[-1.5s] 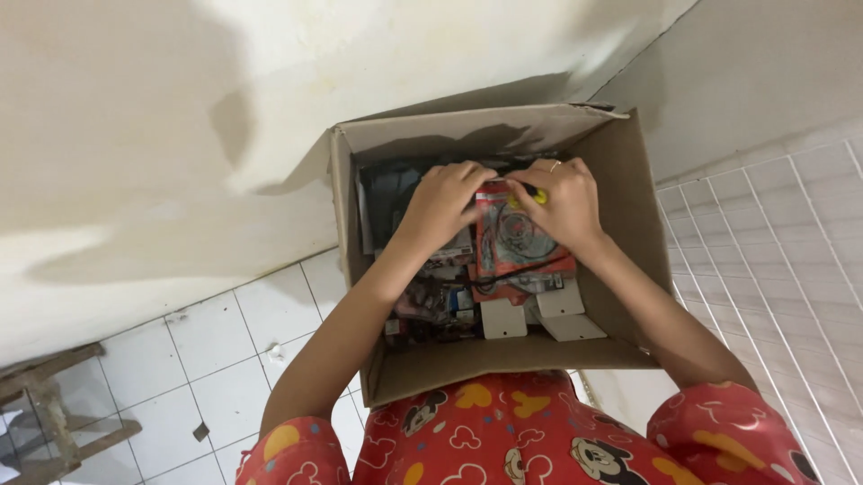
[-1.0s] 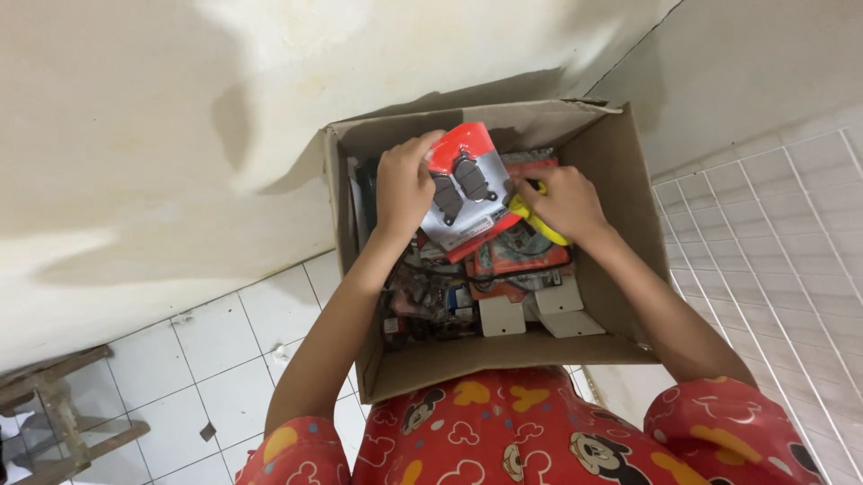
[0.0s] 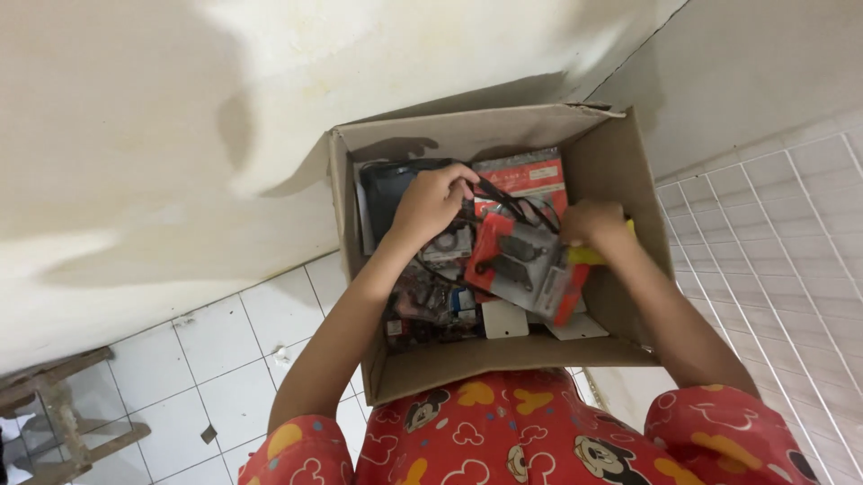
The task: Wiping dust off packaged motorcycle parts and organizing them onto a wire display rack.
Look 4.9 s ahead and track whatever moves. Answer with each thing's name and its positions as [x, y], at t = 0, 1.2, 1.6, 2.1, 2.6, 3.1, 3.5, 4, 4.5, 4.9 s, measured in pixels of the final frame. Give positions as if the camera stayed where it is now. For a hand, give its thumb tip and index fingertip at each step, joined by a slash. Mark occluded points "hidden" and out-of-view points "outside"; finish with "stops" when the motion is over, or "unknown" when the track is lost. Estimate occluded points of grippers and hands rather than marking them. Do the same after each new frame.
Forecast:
yellow cloth: [591, 251] [511, 233] [557, 232] [564, 172] [512, 207] [493, 213] [474, 249] [467, 235] [436, 254] [425, 200]
red and silver brake pad pack: [526, 268] [511, 296] stops
black rubber belt: [488, 199] [438, 199] hidden hidden hidden [544, 235] stops
small metal gasket ring pack: hidden [474, 195] [498, 200] [490, 183] [493, 210] [485, 205] [481, 197] [474, 195] [449, 198] [426, 184]
left hand: [456, 188]/[479, 184] [441, 171]/[458, 167] [479, 176]/[503, 160] [482, 187]/[482, 174] [482, 160]/[498, 183] [474, 154]/[490, 159] [468, 150]/[475, 157] [425, 170]/[482, 157] [414, 176]/[449, 141] [376, 163]/[423, 138]
right hand: [570, 235]/[580, 234] [493, 207]/[496, 206] [531, 195]/[525, 207] [584, 142]/[594, 112] [507, 193]/[508, 176] [484, 214]/[488, 201] [468, 247]/[470, 235] [454, 246]/[456, 239] [427, 239]/[420, 228] [422, 181]/[423, 157]

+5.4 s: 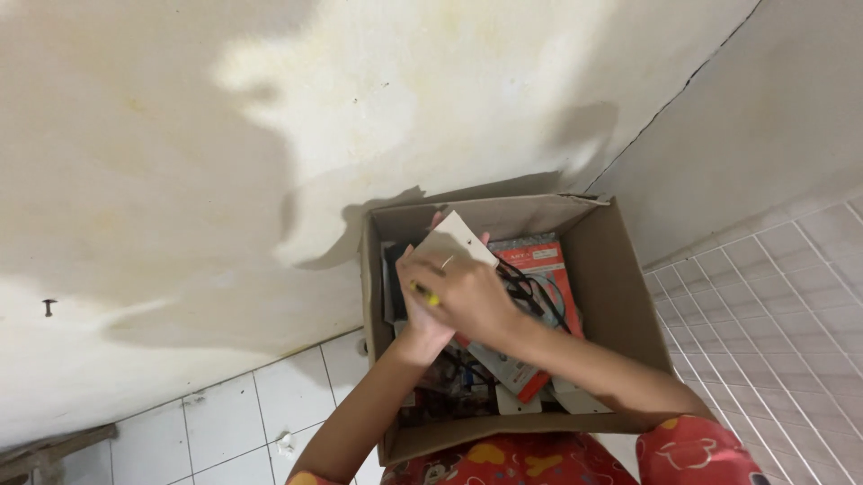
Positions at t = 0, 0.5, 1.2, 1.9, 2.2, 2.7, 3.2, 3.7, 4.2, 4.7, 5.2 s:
yellow cloth: [427, 295] [450, 249] [489, 255] [533, 249] [462, 245] [451, 315] [435, 311] [449, 285] [452, 278] [533, 352] [768, 471]
small metal gasket ring pack: [452, 252] [437, 269] [440, 268] [444, 263] [452, 274] [435, 263] [440, 269] [439, 268] [435, 266] [481, 282] [668, 381]
left hand: [410, 240]/[446, 231] [397, 241]/[441, 233] [411, 239]/[441, 233] [425, 264]/[425, 201] [428, 250]/[437, 209] [388, 249]/[410, 206] [383, 252]/[426, 208] [405, 249]/[431, 210] [399, 252]/[419, 210] [431, 270]/[449, 225] [608, 348]/[643, 301]
right hand: [421, 280]/[420, 264] [433, 244]/[431, 232] [462, 242]/[465, 220] [508, 249]/[526, 221] [457, 244]/[457, 233] [439, 312]/[440, 307] [422, 312]/[423, 304] [443, 288]/[441, 280] [450, 279]/[445, 286] [519, 308]/[534, 271] [749, 426]/[751, 450]

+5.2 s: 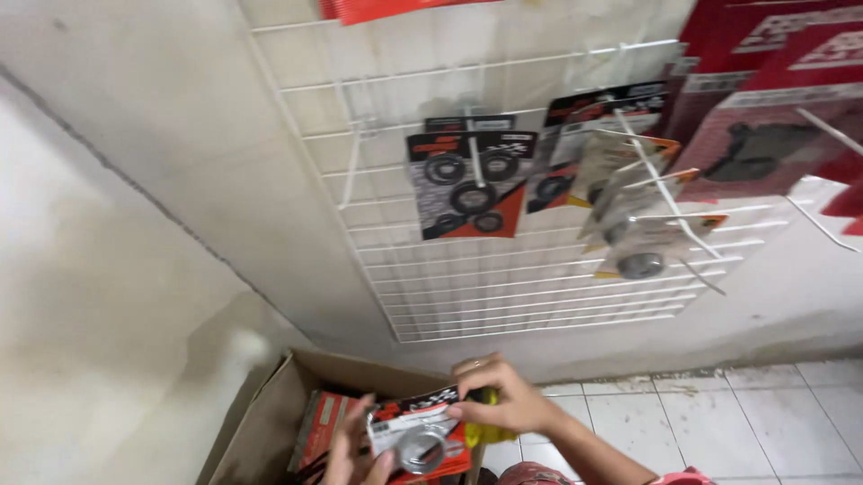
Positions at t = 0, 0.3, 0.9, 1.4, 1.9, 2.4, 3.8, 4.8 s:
yellow cloth: [485, 420] [568, 400] [675, 400] [664, 377] [652, 372] [644, 360] [718, 365] [339, 462]
small metal gasket ring pack: [419, 439] [493, 397] [646, 354] [641, 314] [638, 313] [622, 288] [619, 258] hidden
left hand: [390, 462]/[365, 408] [476, 383]/[486, 391] [640, 333]/[634, 322] [637, 296]/[632, 289] [643, 290]/[638, 284] [621, 266]/[614, 273] [566, 286]/[565, 265] [290, 444]/[300, 422]
right hand: [450, 418]/[471, 422] [533, 403]/[534, 392] [692, 374]/[680, 367] [686, 342]/[674, 330] [684, 337]/[674, 326] [664, 306]/[654, 304] [762, 330]/[775, 321] [309, 455]/[307, 452]

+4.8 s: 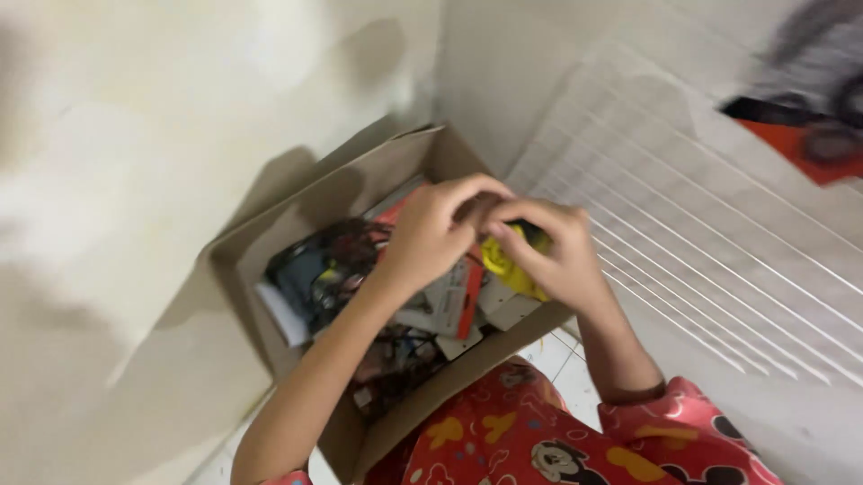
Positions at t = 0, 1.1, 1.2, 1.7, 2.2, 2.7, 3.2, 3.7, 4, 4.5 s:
yellow cloth: [512, 260] [489, 268] [481, 266] [422, 221] [464, 282] [457, 243] [470, 241] [415, 204] [408, 222] [268, 206]
red and silver brake pad pack: [442, 296] [415, 297] [410, 291] [360, 219] [371, 227] stops
black rubber belt: [367, 245] [417, 239] [415, 236] [396, 299] [388, 292] [372, 286] [365, 292] [345, 365] stops
black and orange oil seal pack: hidden hidden hidden hidden hidden [398, 292] [393, 232] [306, 221] [337, 212] [337, 228]
left hand: [489, 209]/[510, 197] [368, 233]/[373, 231] [368, 233]/[373, 231] [382, 237]/[385, 235] [377, 235]/[381, 234] [372, 231]/[375, 231] [342, 193]/[351, 194] [226, 202]/[318, 161] [278, 207]/[319, 174] [287, 201]/[315, 163]
right hand: [492, 232]/[490, 227] [446, 270]/[457, 265] [446, 259]/[454, 253] [417, 228]/[411, 219] [430, 317]/[413, 309] [414, 282]/[403, 272] [442, 222]/[436, 217] [359, 270]/[343, 268] [353, 198]/[346, 185] [287, 238]/[281, 206]

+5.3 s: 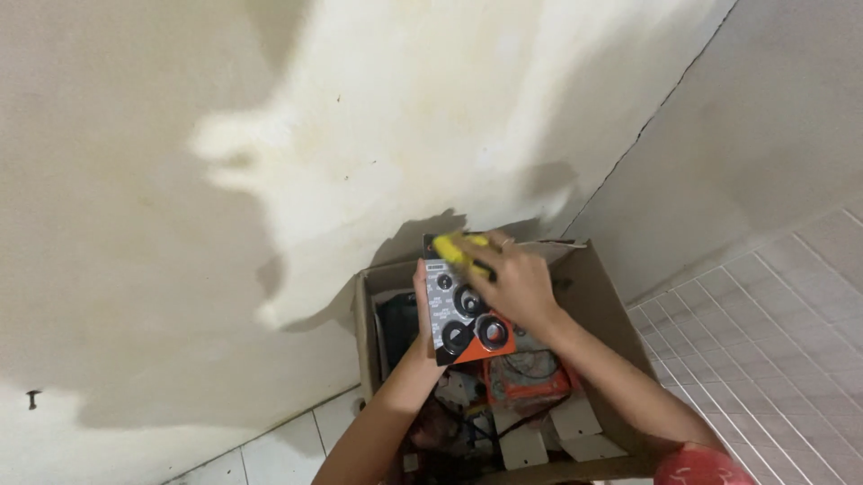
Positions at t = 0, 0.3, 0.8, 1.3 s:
yellow cloth: [458, 251] [423, 298] [427, 308] [437, 309]
black and orange oil seal pack: [468, 302] [450, 276] [450, 278] [459, 281]
left hand: [405, 290]/[435, 262] [419, 267]/[451, 236] [405, 262]/[455, 230] [418, 262]/[466, 233]
right hand: [465, 269]/[459, 246] [431, 312]/[423, 287] [435, 317]/[432, 295] [437, 327]/[438, 299]

